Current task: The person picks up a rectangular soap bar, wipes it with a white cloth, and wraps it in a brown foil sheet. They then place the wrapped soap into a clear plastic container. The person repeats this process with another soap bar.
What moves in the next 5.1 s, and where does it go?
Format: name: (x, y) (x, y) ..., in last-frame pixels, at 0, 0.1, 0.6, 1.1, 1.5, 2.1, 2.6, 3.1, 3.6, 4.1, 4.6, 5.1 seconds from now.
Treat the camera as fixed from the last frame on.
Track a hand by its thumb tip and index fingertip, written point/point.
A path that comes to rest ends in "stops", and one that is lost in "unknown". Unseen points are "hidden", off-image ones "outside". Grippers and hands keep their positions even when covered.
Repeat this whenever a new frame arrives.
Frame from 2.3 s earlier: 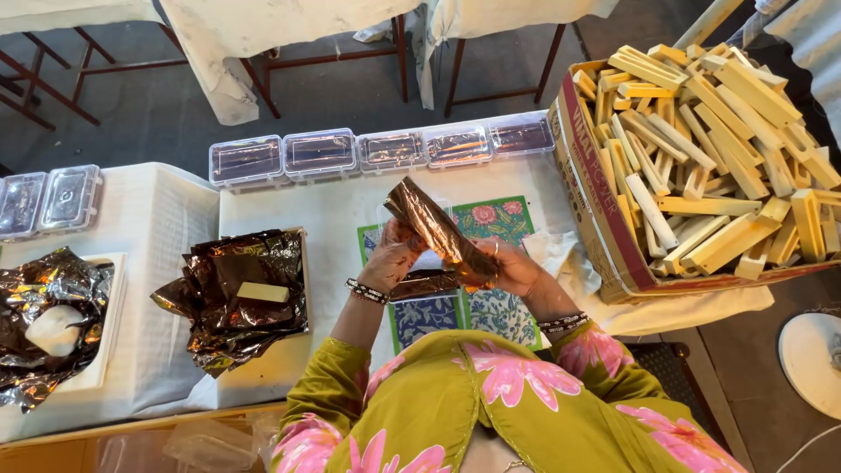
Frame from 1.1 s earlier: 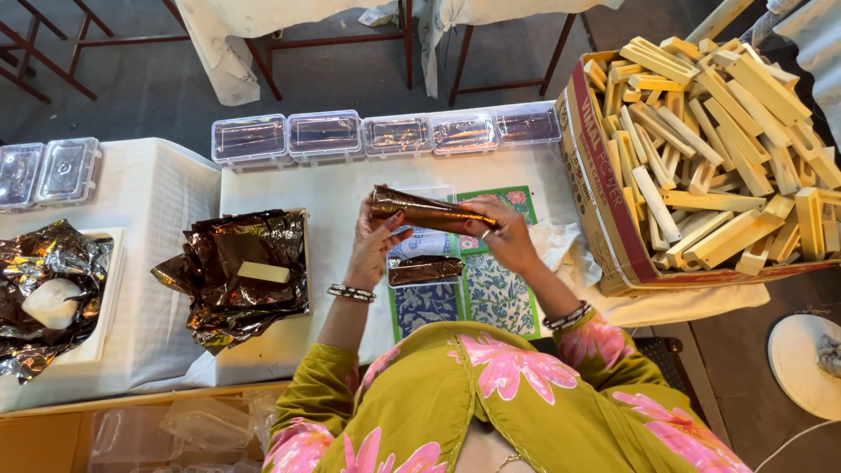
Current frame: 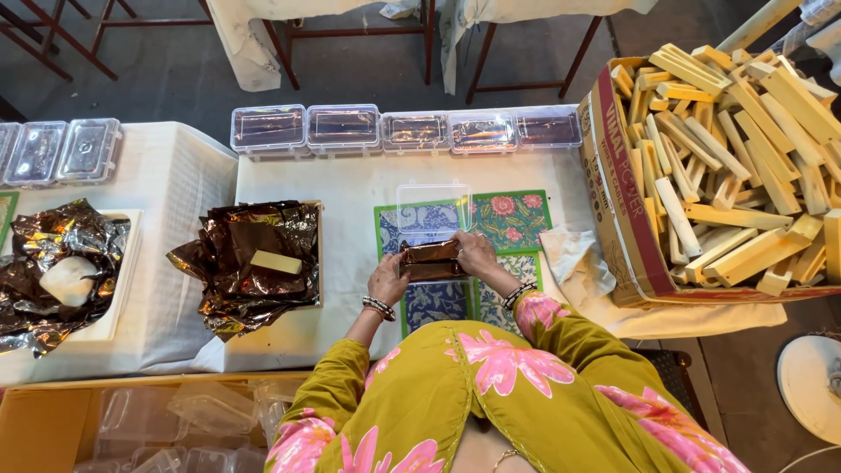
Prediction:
brown foil-wrapped soap bar: (430, 252) (429, 253) (427, 256) (425, 257) (424, 257) (436, 257) (433, 257) (436, 230) (444, 160) (456, 191) (430, 133) (415, 123)
brown foil-wrapped soap bar: (432, 271) (432, 271) (432, 271) (432, 271) (432, 271) (432, 271) (435, 276) (437, 247) (448, 186) (456, 205) (431, 148) (416, 138)
clear plastic lidded container: (432, 260) (432, 260) (432, 260) (432, 260) (432, 260) (437, 264) (434, 265) (436, 238) (447, 172) (457, 197) (430, 137) (416, 128)
left hand: (409, 273)/(404, 251) (410, 274)/(403, 252) (409, 280)/(402, 247) (409, 278)/(406, 252) (408, 268)/(398, 235) (388, 225)/(395, 236) (409, 279)/(397, 270) (413, 256)/(399, 242) (414, 201)/(396, 172) (418, 298)/(399, 254) (415, 307)/(401, 257) (418, 307)/(404, 259)
right hand: (465, 247)/(452, 240) (466, 247)/(451, 240) (462, 248)/(454, 250) (454, 253)/(442, 244) (451, 255)/(444, 246) (486, 218)/(480, 216) (460, 265)/(469, 261) (470, 236)/(473, 236) (493, 179)/(489, 163) (489, 206)/(491, 200) (460, 145)/(462, 140) (442, 134)/(440, 134)

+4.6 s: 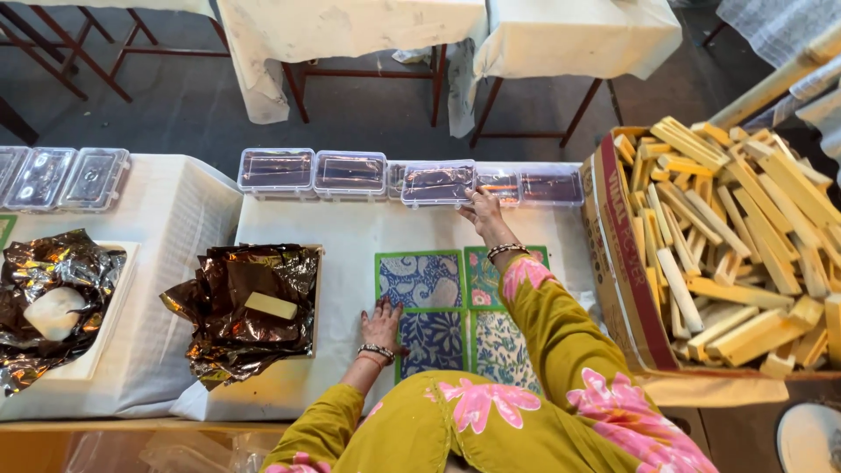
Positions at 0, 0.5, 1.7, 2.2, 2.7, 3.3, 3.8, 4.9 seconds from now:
brown foil-wrapped soap bar: (438, 177) (424, 165) stops
brown foil-wrapped soap bar: (438, 193) (423, 180) stops
clear plastic lidded container: (438, 184) (424, 172) stops
left hand: (409, 354)/(398, 299) (412, 354)/(402, 302) (402, 350)/(395, 295) (406, 326)/(394, 296) (405, 331)/(393, 304) (405, 340)/(396, 309) (404, 344)/(396, 309) (405, 348)/(394, 312)
right hand: (467, 190)/(469, 185) (450, 177)/(448, 176) (574, 261)/(571, 255) (766, 305)/(773, 298) (706, 301)/(746, 286) (717, 283)/(746, 251) (711, 288)/(730, 268) (746, 258)/(760, 260)

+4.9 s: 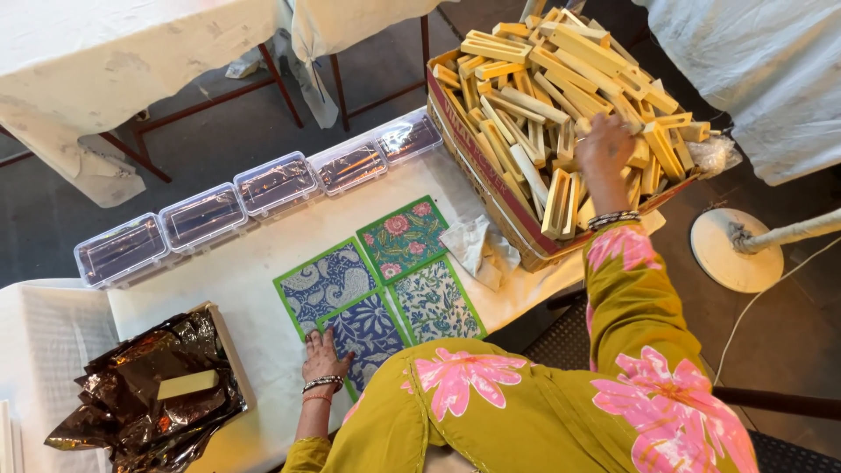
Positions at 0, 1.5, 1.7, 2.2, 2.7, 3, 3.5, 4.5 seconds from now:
pale yellow rectangular soap bar: hidden (544, 82) (438, 160) (361, 306) (345, 306) (345, 306) (345, 310) hidden
white wiping cloth: (480, 250) (480, 250) (480, 250) (480, 250) (480, 250) (480, 250) (476, 247) (328, 313)
left hand: (353, 353)/(328, 325) (354, 358)/(328, 329) (357, 357)/(329, 329) (360, 360)/(330, 323) (356, 346)/(337, 323) (355, 340)/(319, 320) (337, 334)/(337, 301) (335, 312)/(351, 303)
right hand: (586, 132)/(597, 128) (556, 117)/(567, 118) (478, 195)/(468, 183) (381, 285)/(370, 274) (454, 292)/(452, 265) (469, 279)/(458, 261) (478, 274)/(463, 256) (353, 343)/(348, 340)

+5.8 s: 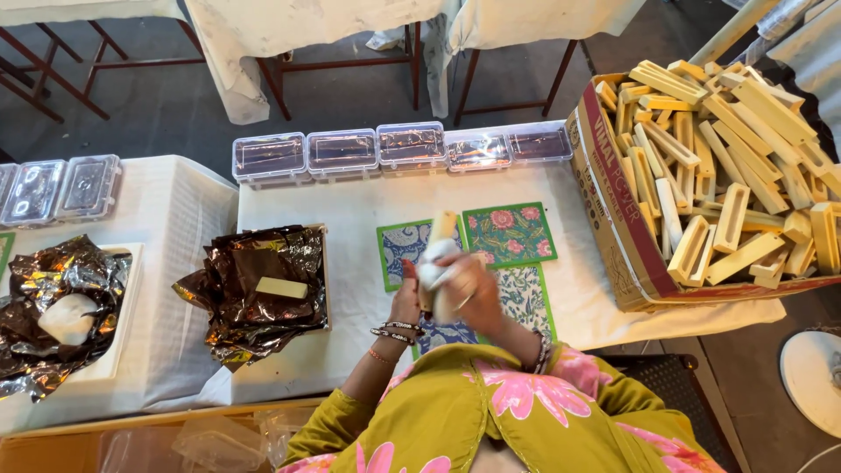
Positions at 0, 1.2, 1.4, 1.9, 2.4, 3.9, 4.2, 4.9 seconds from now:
pale yellow rectangular soap bar: (440, 243) (451, 260) (452, 241) (436, 267) (466, 271) (458, 237) (456, 265) (450, 263)
white wiping cloth: (438, 267) (492, 216) (427, 244) (437, 224) (497, 230) (443, 238) (467, 215) (488, 254)
left hand: (408, 263)/(441, 270) (449, 273)/(458, 265) (396, 264)/(432, 255) (406, 262)/(435, 250) (455, 277)/(464, 280) (422, 255)/(445, 273) (437, 264)/(456, 263) (442, 271)/(449, 279)
right hand: (443, 277)/(444, 269) (517, 205)/(505, 206) (422, 292)/(417, 272) (431, 259)/(423, 234) (513, 202)/(499, 215) (435, 265)/(427, 238) (461, 225)/(467, 200) (488, 243)/(485, 251)

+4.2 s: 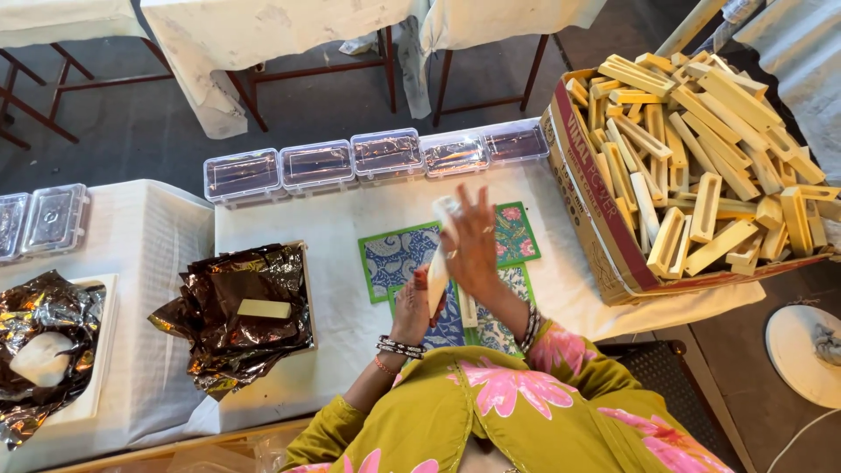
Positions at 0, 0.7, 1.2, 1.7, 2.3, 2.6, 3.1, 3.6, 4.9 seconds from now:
pale yellow rectangular soap bar: (438, 273) (433, 270) (406, 284) stops
pale yellow rectangular soap bar: (468, 297) (468, 297) (459, 279) (440, 279) (439, 283) (448, 287) (425, 247) (441, 303) (456, 272)
white wiping cloth: (447, 221) (474, 256) (471, 292) (474, 254) (443, 241) (461, 234) (445, 265) (449, 281) (471, 222)
left hand: (421, 272)/(441, 268) (428, 277)/(436, 284) (407, 299)/(395, 279) (436, 297)/(435, 302) (406, 273)/(439, 264) (434, 275)/(449, 276) (433, 272)/(428, 265) (448, 319)/(437, 299) (439, 273)/(448, 296)
right hand: (441, 230)/(446, 205) (473, 245)/(470, 252) (468, 302)/(469, 285) (466, 255)/(467, 252) (434, 243)/(431, 229) (443, 243)/(443, 238) (434, 266)/(430, 255) (444, 286)/(458, 279) (480, 214)/(472, 218)

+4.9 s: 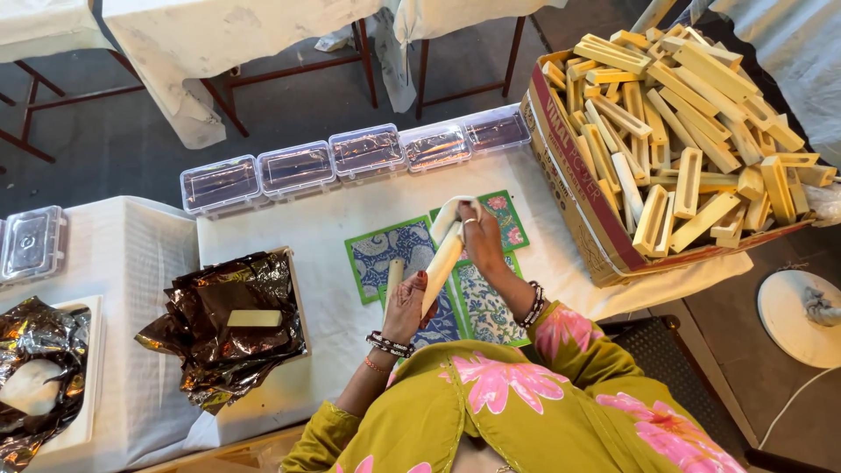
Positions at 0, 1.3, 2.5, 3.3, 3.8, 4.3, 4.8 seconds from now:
pale yellow rectangular soap bar: (393, 288) (392, 282) (422, 263) (416, 257) (417, 253) (418, 244) (429, 243)
pale yellow rectangular soap bar: (440, 269) (467, 277) (467, 277) (441, 256) (429, 247) (429, 239) (436, 242)
white wiping cloth: (451, 218) (471, 235) (487, 229) (516, 248) stops
left hand: (424, 272)/(434, 294) (392, 302)/(390, 299) (434, 293)/(415, 267) (418, 271)/(416, 261) (421, 261)/(409, 241) (427, 260)/(421, 251) (431, 263)/(416, 243)
right hand: (461, 209)/(454, 214) (465, 249)/(470, 231) (490, 215)/(492, 222) (430, 260)/(435, 252) (425, 254)/(422, 250) (432, 240)/(419, 239) (430, 249)/(424, 232)

